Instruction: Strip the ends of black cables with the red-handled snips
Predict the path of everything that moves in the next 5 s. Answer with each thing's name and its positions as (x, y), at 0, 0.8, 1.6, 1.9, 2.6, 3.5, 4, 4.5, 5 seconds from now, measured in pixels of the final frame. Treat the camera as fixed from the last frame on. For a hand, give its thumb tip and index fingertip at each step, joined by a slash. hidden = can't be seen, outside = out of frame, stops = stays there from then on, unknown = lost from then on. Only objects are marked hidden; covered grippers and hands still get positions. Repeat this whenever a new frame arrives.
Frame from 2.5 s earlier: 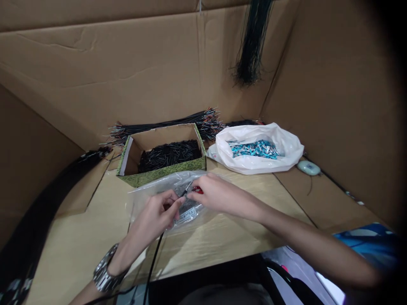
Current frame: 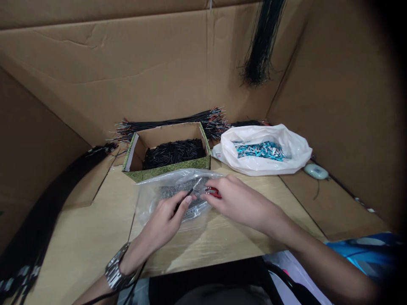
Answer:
red-handled snips: (212, 191) (205, 191) (218, 139) (211, 141) (205, 137) (205, 149) (205, 138) (210, 138) (207, 143)
black cable: (186, 196) (185, 187) (170, 156) (169, 154) (154, 146) (167, 152) (166, 156) (177, 154) (179, 155)
left hand: (191, 198)/(194, 206) (187, 188)/(191, 202) (170, 159)/(178, 175) (169, 160)/(177, 168) (156, 146)/(161, 160) (167, 157)/(170, 163) (164, 158)/(169, 166) (177, 157)/(188, 173) (181, 163)/(186, 160)
right hand: (204, 195)/(212, 204) (204, 194)/(206, 195) (189, 139)/(192, 152) (181, 139)/(179, 147) (180, 142)/(177, 135) (186, 152)/(186, 145) (188, 140)/(184, 149) (181, 143)/(184, 149) (191, 150)/(192, 152)

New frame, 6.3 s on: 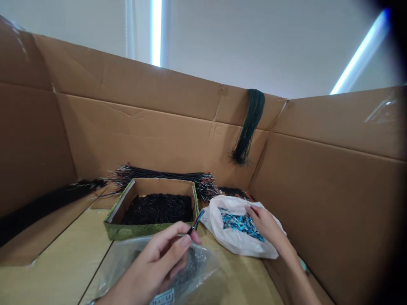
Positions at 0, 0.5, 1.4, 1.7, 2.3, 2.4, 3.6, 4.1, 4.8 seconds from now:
red-handled snips: (253, 210) (221, 231) (215, 230) (220, 235) (214, 230) (218, 237) (221, 225) stops
black cable: (190, 231) (187, 250) (179, 232) (181, 235) (179, 231) (183, 236) (183, 230) (186, 227) (187, 229)
left hand: (191, 232)/(197, 246) (189, 246)/(190, 282) (184, 235)/(188, 254) (178, 233)/(183, 266) (178, 230)/(180, 261) (181, 232)/(183, 264) (182, 230)/(182, 257) (180, 236)/(188, 231) (186, 231)/(186, 245)
right hand: (242, 206)/(243, 213) (192, 237)/(187, 248) (188, 221)/(186, 230) (193, 227)/(190, 236) (187, 224)/(184, 228) (190, 221)/(188, 230) (193, 222)/(202, 235) (197, 223)/(201, 232) (198, 224)/(204, 234)

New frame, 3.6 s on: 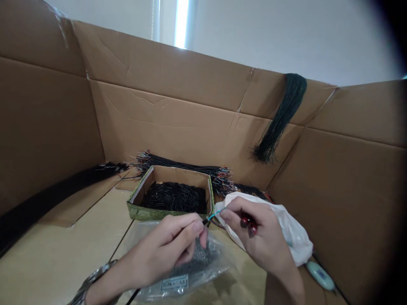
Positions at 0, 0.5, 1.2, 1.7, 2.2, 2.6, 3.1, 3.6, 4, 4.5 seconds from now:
red-handled snips: (248, 224) (247, 222) (245, 223) (230, 238) (235, 215) (224, 216) (237, 230) (231, 231) (225, 228) (225, 208)
black cable: (205, 222) (207, 219) (207, 221) (196, 209) (193, 206) (186, 205) (192, 219) (197, 223) stops
left hand: (204, 221)/(201, 248) (200, 226)/(208, 223) (208, 224)/(205, 236) (198, 209)/(200, 225) (189, 209)/(192, 216) (187, 207)/(185, 220) (193, 222)/(194, 226) (197, 224)/(201, 227) (197, 224)/(201, 226) (197, 224)/(199, 229)
right hand: (217, 215)/(224, 230) (219, 217)/(223, 227) (220, 218)/(226, 229) (212, 214)/(208, 222) (210, 206)/(207, 217) (204, 214)/(198, 204) (224, 238)/(213, 223) (219, 235)/(210, 232) (215, 233)/(213, 230) (220, 214)/(215, 210)

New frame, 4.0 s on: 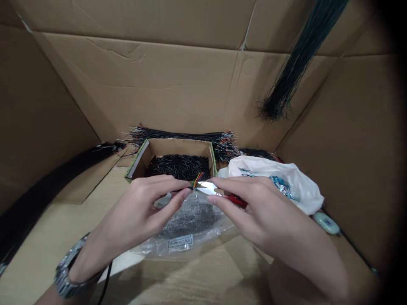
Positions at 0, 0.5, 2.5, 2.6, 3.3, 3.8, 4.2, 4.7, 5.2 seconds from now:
red-handled snips: (223, 194) (223, 172) (247, 266) (244, 277) hidden (219, 261) (214, 221) (223, 182) (249, 200)
black cable: (189, 188) (189, 188) (198, 241) (194, 244) (192, 256) (181, 191) (186, 198) (199, 199) (208, 212)
left hand: (189, 193)/(195, 194) (190, 193)/(194, 197) (194, 245)/(205, 282) (192, 248)/(204, 280) (193, 261)/(204, 275) (176, 195)/(186, 195) (181, 202)/(184, 216) (185, 205)/(199, 201) (159, 203)/(178, 200)
right hand: (211, 200)/(209, 197) (216, 180)/(211, 176) (196, 242)/(198, 244) (197, 244)/(199, 255) (205, 251)/(222, 303) (202, 218)/(183, 209) (210, 205)/(194, 199) (206, 195)/(217, 201) (231, 214)/(244, 219)

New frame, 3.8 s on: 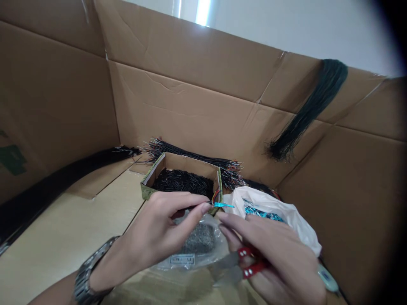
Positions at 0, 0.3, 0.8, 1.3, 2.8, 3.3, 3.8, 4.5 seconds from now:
red-handled snips: (243, 263) (231, 237) (240, 205) (260, 225) (232, 277) (247, 290) outside (250, 200)
black cable: (209, 205) (209, 212) (218, 216) (228, 228) (205, 233) (192, 224) (179, 215) (204, 217)
left hand: (205, 207)/(212, 209) (207, 214)/(205, 227) (206, 218)/(217, 218) (191, 211)/(210, 211) (183, 243)/(186, 251) (164, 203)/(187, 202) (184, 213)/(184, 231) (197, 221)/(195, 243)
right hand: (227, 230)/(217, 218) (228, 223)/(216, 214) (224, 213)/(232, 221) (246, 234)/(254, 243) (232, 257)/(219, 233) unknown

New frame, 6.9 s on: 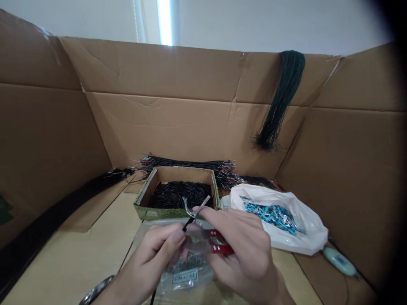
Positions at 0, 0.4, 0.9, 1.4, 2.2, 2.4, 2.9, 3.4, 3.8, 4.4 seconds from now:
red-handled snips: (214, 242) (216, 238) (231, 210) (227, 223) (214, 223) (217, 223) (214, 228) (211, 229) (205, 222) (209, 220)
black cable: (187, 225) (186, 221) (188, 220) (182, 212) (185, 214) (188, 220) (188, 218) (189, 219) (187, 213) (189, 213)
left hand: (181, 233)/(183, 263) (179, 227)/(177, 263) (183, 224)/(178, 258) (180, 217)/(177, 245) (182, 220)/(178, 253) (184, 224)/(182, 254) (182, 223)/(181, 257) (185, 225)/(182, 261) (183, 218)/(183, 239) (186, 219)/(179, 243)
right hand: (196, 237)/(194, 218) (206, 227)/(193, 215) (206, 202)/(204, 209) (208, 222)/(202, 199) (203, 220)/(196, 204) (204, 218)/(199, 209) (208, 221)/(197, 202) (206, 220)/(194, 208) (206, 217)/(196, 207) (209, 218)/(198, 213)

